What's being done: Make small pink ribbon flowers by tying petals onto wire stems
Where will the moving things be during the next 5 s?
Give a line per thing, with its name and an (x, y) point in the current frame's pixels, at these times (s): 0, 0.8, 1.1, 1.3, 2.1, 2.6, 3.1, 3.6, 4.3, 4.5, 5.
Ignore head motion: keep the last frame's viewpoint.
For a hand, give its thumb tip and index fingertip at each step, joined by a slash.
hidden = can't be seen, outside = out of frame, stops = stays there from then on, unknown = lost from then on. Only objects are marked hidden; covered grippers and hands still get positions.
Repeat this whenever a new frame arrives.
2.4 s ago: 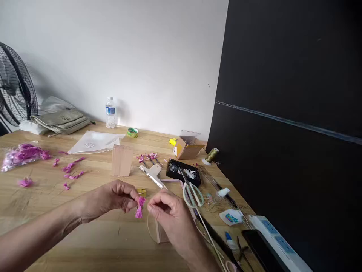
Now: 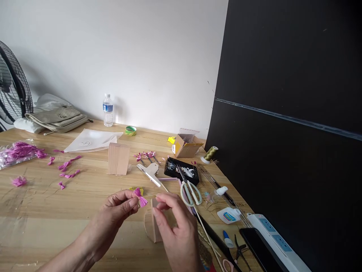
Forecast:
pink ribbon bundle on thin wire: (140, 198) (137, 208) (130, 206) (127, 205) (127, 210) (124, 211) (125, 211) (125, 210) (124, 199) (128, 195) (131, 163)
left hand: (140, 198)/(139, 202) (139, 209)/(140, 211) (133, 209)/(132, 215) (128, 207)/(125, 215) (128, 211)/(131, 211) (129, 213)/(132, 217) (130, 214)/(130, 217) (129, 214)/(126, 221) (131, 202)/(125, 206) (135, 198)/(128, 204) (137, 166)/(131, 172)
right hand: (158, 204)/(153, 198) (135, 205)/(135, 213) (128, 209)/(130, 216) (122, 212)/(124, 218) (121, 210)/(119, 223) (119, 215)/(117, 228) (119, 216)/(119, 228) (120, 217)/(120, 231) (127, 224)/(128, 234) (131, 222)/(131, 230) (148, 195)/(149, 204)

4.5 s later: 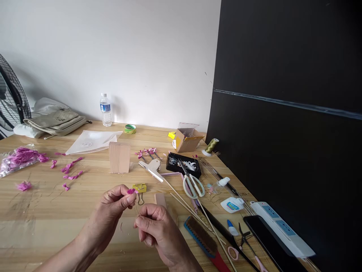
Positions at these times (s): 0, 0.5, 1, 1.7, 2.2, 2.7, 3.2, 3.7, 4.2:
pink ribbon bundle on thin wire: (131, 192) (131, 161) (120, 148) (127, 152) (129, 155) (132, 157) (135, 161) stops
left hand: (137, 194)/(131, 201) (137, 163)/(132, 169) (128, 150)/(124, 158) (133, 153)/(130, 163) (136, 157)/(133, 166) (139, 159)/(136, 169) (142, 162)/(140, 171) (143, 162)/(138, 168) (142, 162)/(139, 168)
right hand: (135, 218)/(137, 226) (151, 191)/(152, 200) unknown

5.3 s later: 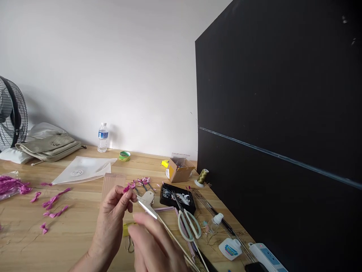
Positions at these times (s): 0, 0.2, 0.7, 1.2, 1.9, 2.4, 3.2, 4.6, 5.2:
pink ribbon bundle on thin wire: (127, 189) (128, 191) (129, 191) (131, 195) (133, 195) (128, 192) (135, 198) (132, 196) (133, 196)
left hand: (133, 191)/(130, 199) (136, 193)/(131, 200) (136, 194)/(131, 200) (139, 195)/(135, 203) (139, 196)/(136, 204) (136, 194)/(132, 199) (139, 200)/(137, 208) stops
right hand: (143, 231)/(128, 229) (140, 204)/(131, 200) (140, 203)/(135, 201) (141, 201)/(139, 215) (149, 204)/(147, 209) (142, 209)/(134, 199) (141, 208)/(144, 216) (144, 205)/(140, 219) (146, 205)/(141, 215)

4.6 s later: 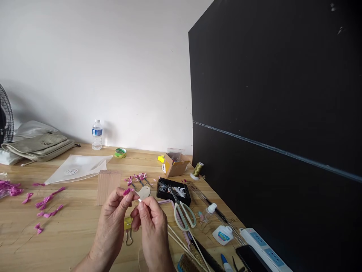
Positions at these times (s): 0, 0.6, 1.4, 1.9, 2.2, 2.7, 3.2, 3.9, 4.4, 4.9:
left hand: (133, 193)/(131, 200) (134, 193)/(131, 202) (132, 191)/(128, 198) (136, 195)/(133, 204) (137, 195)/(135, 204) (132, 190)/(128, 197) (135, 194)/(132, 199) (136, 196)/(135, 203) (137, 197)/(135, 208) (137, 190)/(136, 195)
right hand: (139, 200)/(136, 213) (141, 199)/(136, 210) (137, 205)/(131, 211) (139, 202)/(139, 211) (141, 205)/(140, 215) (136, 215)/(132, 204) (142, 201)/(140, 215) (141, 200)/(142, 211) (137, 212)/(137, 215) (143, 202)/(142, 210)

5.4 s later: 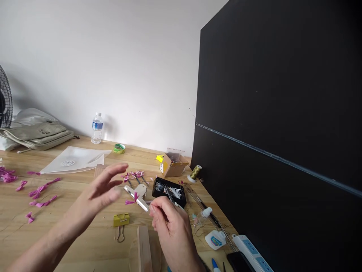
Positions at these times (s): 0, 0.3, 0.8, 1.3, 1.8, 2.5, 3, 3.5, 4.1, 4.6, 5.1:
pink ribbon bundle on thin wire: (133, 199) (128, 210) (131, 206) (131, 204) (130, 202) (129, 220) (130, 209) (130, 217) (135, 219) (133, 220) (133, 231)
left hand: (118, 186)/(126, 168) (141, 214)/(151, 211) (139, 209)/(142, 214) (142, 209)/(148, 217) (148, 206)/(144, 217) (145, 207)/(137, 215) (148, 211)/(144, 222) (147, 202)/(139, 214) (153, 215)/(143, 227) (151, 209)/(140, 221) (154, 219)/(142, 227)
right hand: (156, 205)/(150, 215) (153, 207)/(150, 221) (157, 206)/(154, 219) (156, 207)/(153, 219) (156, 205)/(151, 220) (153, 215)/(140, 206) (155, 208)/(151, 220) (175, 203)/(169, 203) (161, 213)/(153, 223) (174, 211)/(171, 204) (165, 225)/(152, 222)

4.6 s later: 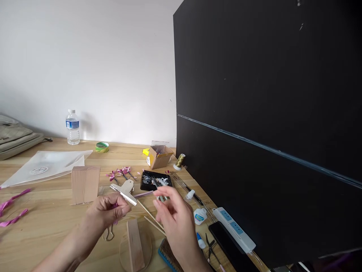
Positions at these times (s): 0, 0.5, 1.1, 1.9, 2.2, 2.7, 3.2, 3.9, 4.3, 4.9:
pink ribbon bundle on thin wire: (115, 219) (115, 230) hidden hidden (112, 225) (116, 234) (119, 233) (123, 233) (125, 232) (122, 230)
left hand: (134, 205)/(124, 218) (136, 213)/(125, 224) (133, 213)/(138, 219) (134, 210)/(126, 222) (132, 205)/(124, 215) (138, 217)/(128, 227) (141, 215)/(135, 228) (139, 216)/(130, 225) (144, 216)/(133, 231) (139, 213)/(130, 223)
right hand: (156, 202)/(154, 196) (147, 217)/(135, 217) (150, 209)/(147, 218) (151, 204)/(147, 213) (150, 218)/(139, 215) (143, 220)/(135, 225) (149, 213)/(144, 224) (145, 218)/(137, 223) (151, 214)/(146, 229) (154, 215)/(146, 209)

